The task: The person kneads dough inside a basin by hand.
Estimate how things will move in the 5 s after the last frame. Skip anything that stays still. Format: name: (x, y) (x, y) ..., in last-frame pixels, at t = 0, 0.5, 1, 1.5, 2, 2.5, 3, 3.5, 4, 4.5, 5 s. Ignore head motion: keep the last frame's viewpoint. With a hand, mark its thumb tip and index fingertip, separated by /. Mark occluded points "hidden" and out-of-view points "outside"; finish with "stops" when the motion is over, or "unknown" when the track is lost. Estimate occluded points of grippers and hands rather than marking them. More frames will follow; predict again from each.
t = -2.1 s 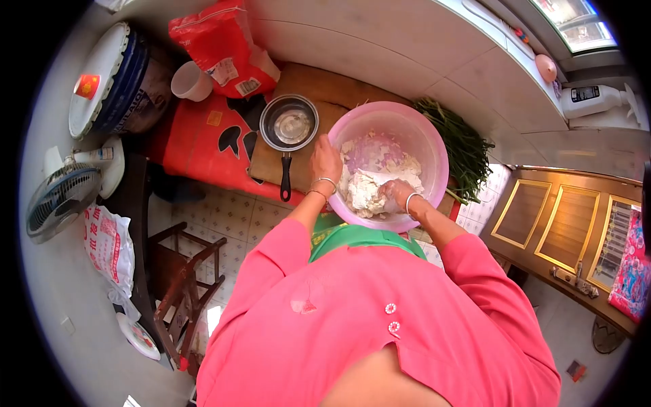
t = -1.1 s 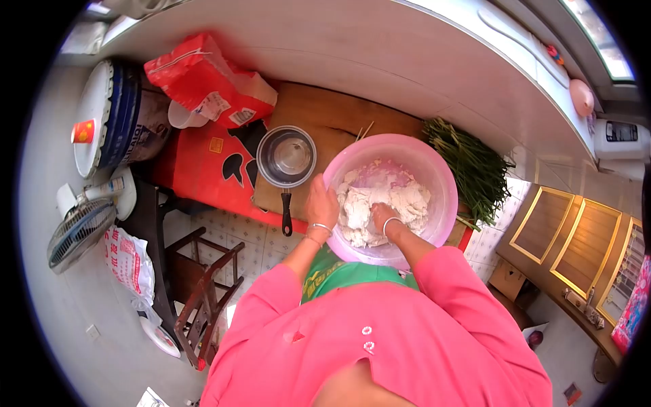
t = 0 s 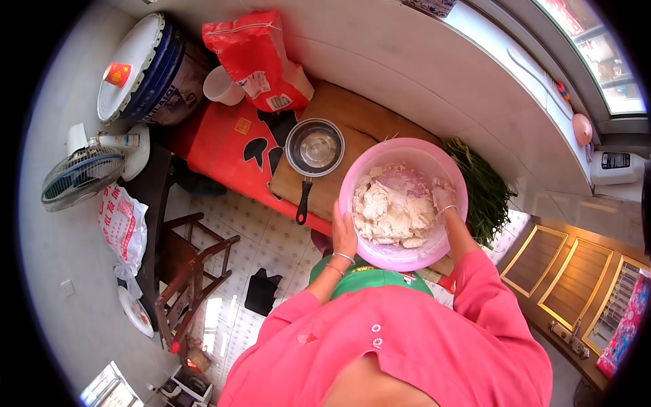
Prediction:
lump of dough: (393, 212) (389, 200) (388, 205) (386, 207) (398, 216) (391, 226) (394, 215) (391, 206) (388, 208) (381, 227) (387, 223)
left hand: (347, 210)/(337, 196) (350, 184)/(343, 168) (348, 182)/(340, 167) (347, 181)/(342, 169) (351, 181)/(345, 167) (351, 181)/(346, 167) (355, 177)/(350, 164) (355, 175)/(351, 162) (356, 173)/(351, 158) stops
right hand: (432, 177)/(430, 175) (395, 153)/(396, 152) (403, 160)/(402, 162) (364, 167)/(364, 168) (408, 191)/(407, 192) (393, 226)/(383, 212) (389, 221)/(382, 200) (378, 183)/(377, 169) (381, 172)/(381, 162) (387, 245)/(392, 229) (384, 245)/(385, 241)

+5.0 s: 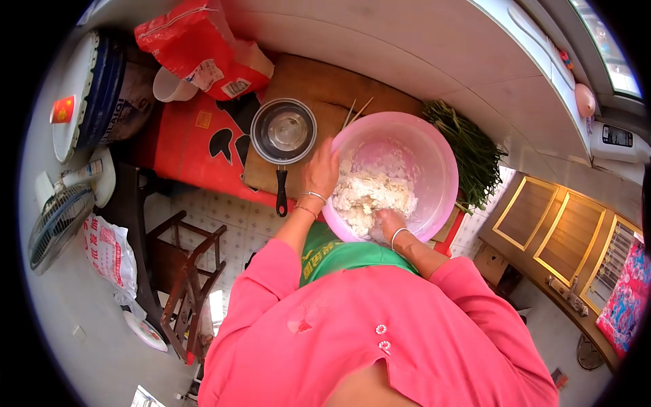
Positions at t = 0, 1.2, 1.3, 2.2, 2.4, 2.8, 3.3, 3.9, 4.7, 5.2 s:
lump of dough: (373, 198) (373, 193) (374, 191) (375, 191) (369, 192) (372, 189) (370, 188) (371, 186) (382, 211) (376, 201)
left hand: (337, 153)/(330, 138) (287, 177)/(274, 169) (286, 176)/(271, 169) (286, 185)/(279, 180) (324, 175)/(308, 158) (336, 162)/(324, 151) (333, 163)/(321, 153) (327, 188)/(314, 179) (339, 159)/(329, 148) (343, 152)/(335, 144)
right hand: (374, 225)/(375, 221) (403, 191)/(403, 187) (408, 185)/(409, 185) (421, 168)/(419, 162) (385, 162)/(385, 147) (365, 161)/(370, 149) (362, 149)/(364, 142) (369, 131)/(361, 133) (383, 189)/(378, 185) (364, 200)/(363, 183)

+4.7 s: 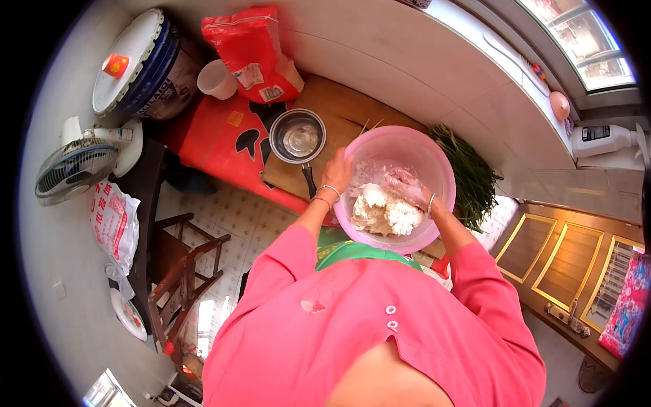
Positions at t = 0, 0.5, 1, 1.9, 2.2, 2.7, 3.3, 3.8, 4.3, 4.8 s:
lump of dough: (384, 211) (380, 206) (378, 199) (377, 193) (371, 201) (382, 214) (381, 209) (378, 196) (376, 192) (380, 213)
left hand: (351, 157)/(344, 149) (355, 151)/(349, 146) (356, 151)/(349, 144) (342, 190)/(331, 183) (342, 168)/(335, 161) (347, 167)/(340, 156) stops
right hand: (387, 182)/(383, 183) (369, 198)/(370, 183) (368, 172)/(367, 162) (379, 145)/(373, 152) (371, 156)/(368, 162) (380, 200)/(380, 196) (371, 213)/(368, 197) (365, 178)/(363, 165) (363, 164)/(366, 155) (392, 219)/(392, 193)

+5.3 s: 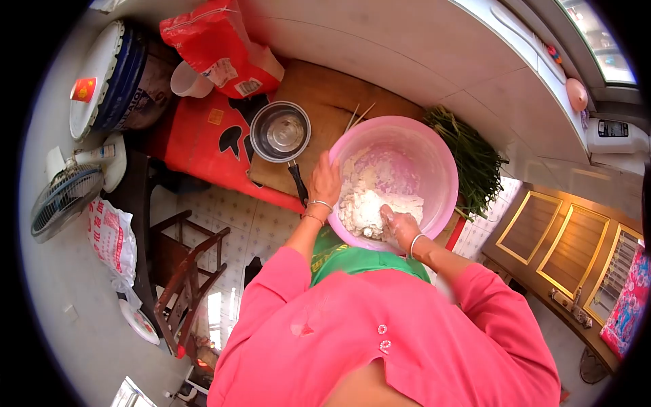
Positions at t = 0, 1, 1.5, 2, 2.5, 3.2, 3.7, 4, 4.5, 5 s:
pink plastic basin: (392, 184) (399, 185) (397, 183) (398, 183) (400, 183) (400, 174) (401, 169) (400, 171) (397, 183) (388, 180)
lump of dough: (375, 213) (382, 210) (379, 209) (383, 208) (380, 206) (388, 200) (385, 186) (383, 184) (380, 184) (366, 190)
left hand: (337, 160)/(328, 151) (364, 194)/(343, 168) (363, 192)/(342, 169) (356, 185)/(340, 165) (351, 180)/(342, 162) (348, 174)/(340, 155) (350, 172)/(346, 158) (349, 172)/(345, 158) (342, 200)/(324, 184) (329, 163)/(322, 147)
right hand: (384, 224)/(385, 215) (391, 171)/(388, 168) (377, 166)/(373, 162) (391, 165)/(387, 159) (350, 165)/(347, 170) (355, 195)/(355, 180) (357, 172)/(358, 162) (358, 160)/(360, 154) (381, 140)/(373, 145) (357, 142)/(351, 149)

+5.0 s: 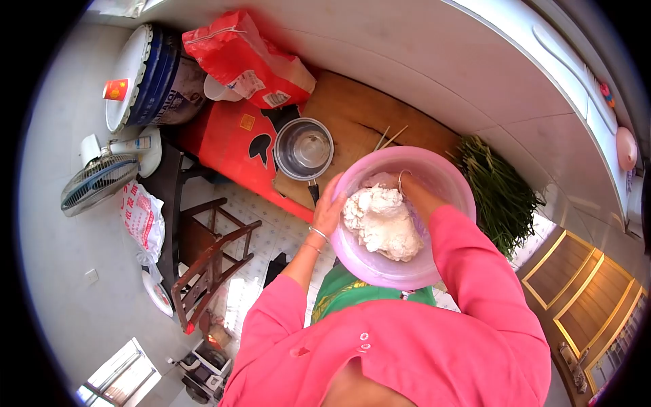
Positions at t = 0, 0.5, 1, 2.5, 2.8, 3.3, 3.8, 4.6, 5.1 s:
lump of dough: (382, 221) (409, 235) (396, 245) (402, 206) (396, 240) (378, 249) (383, 237) (388, 238) (382, 239)
right hand: (379, 170)/(374, 174) (401, 196)/(394, 201) (393, 249)/(391, 235) (395, 183)/(404, 166) (395, 225)/(397, 211) (380, 263)/(382, 258) (369, 257)/(371, 252) (389, 177)/(389, 178) (356, 199)/(362, 199)

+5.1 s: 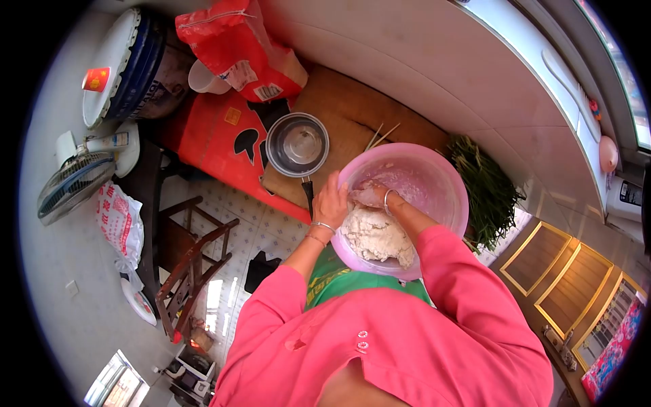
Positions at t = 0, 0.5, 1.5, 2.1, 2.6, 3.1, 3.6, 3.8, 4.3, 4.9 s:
pink plastic basin: (400, 211) (398, 215) (404, 209) (410, 199) (408, 208) (408, 216) (412, 209) (412, 213) (412, 219) (416, 206)
lump of dough: (378, 234) (385, 242) (404, 235) (399, 216) (399, 215) (395, 218) (392, 213) (396, 228) (390, 242) (398, 211)
left hand: (346, 184)/(337, 171) (345, 186)/(337, 172) (357, 176)/(350, 166) (360, 174)/(354, 163) (358, 175)/(350, 162) (353, 232)/(338, 217) (354, 186)/(344, 172) (357, 187)/(347, 173) (362, 187)/(354, 174) (364, 182)/(356, 172)
right hand: (352, 195)/(356, 196) (357, 219)/(358, 215) (391, 252)/(397, 243) (374, 223)/(379, 212) (367, 205)/(371, 194) (399, 185)/(397, 176) (380, 167)/(385, 161) (387, 194)/(394, 185) (394, 245)/(404, 230) (381, 207)/(386, 190)

